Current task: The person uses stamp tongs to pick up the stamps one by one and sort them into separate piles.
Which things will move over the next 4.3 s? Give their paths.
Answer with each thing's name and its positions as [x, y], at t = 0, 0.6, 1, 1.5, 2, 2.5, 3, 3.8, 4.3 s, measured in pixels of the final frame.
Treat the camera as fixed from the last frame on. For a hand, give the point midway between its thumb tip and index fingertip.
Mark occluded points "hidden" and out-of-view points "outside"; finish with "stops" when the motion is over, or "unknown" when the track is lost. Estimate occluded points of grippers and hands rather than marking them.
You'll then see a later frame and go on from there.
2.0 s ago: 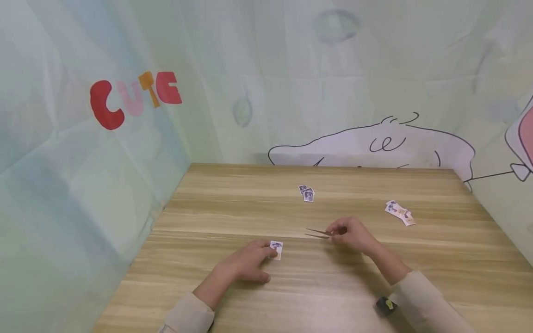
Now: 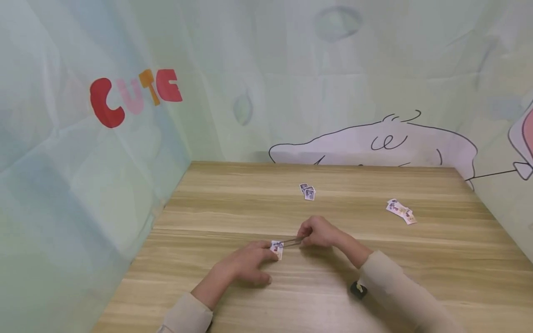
metal stamp tongs: [293, 241] [295, 241] [294, 241] [294, 244] [294, 244] [294, 244] [308, 240] [336, 237] [362, 233]
white stamp with purple and orange picture: [277, 249] [276, 248] [277, 248] [277, 248] [276, 249] [276, 248] [288, 240] [317, 229] [343, 223]
left hand: [264, 267] [263, 267] [263, 266] [263, 266] [264, 266] [264, 266] [273, 259] [289, 249] [300, 243]
right hand: [290, 241] [294, 240] [294, 240] [292, 242] [292, 243] [293, 243] [305, 241] [333, 240] [358, 236]

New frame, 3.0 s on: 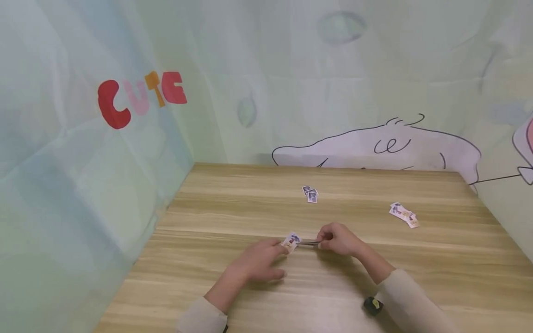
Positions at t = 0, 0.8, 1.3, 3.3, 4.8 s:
metal stamp tongs: [311, 242] [339, 239] [365, 236] [417, 223] hidden
white stamp with purple and orange picture: [291, 242] [320, 232] [346, 226] [401, 212] [402, 210]
left hand: [276, 261] [292, 251] [303, 245] [339, 236] unknown
right hand: [308, 243] [336, 242] [361, 239] [412, 229] unknown

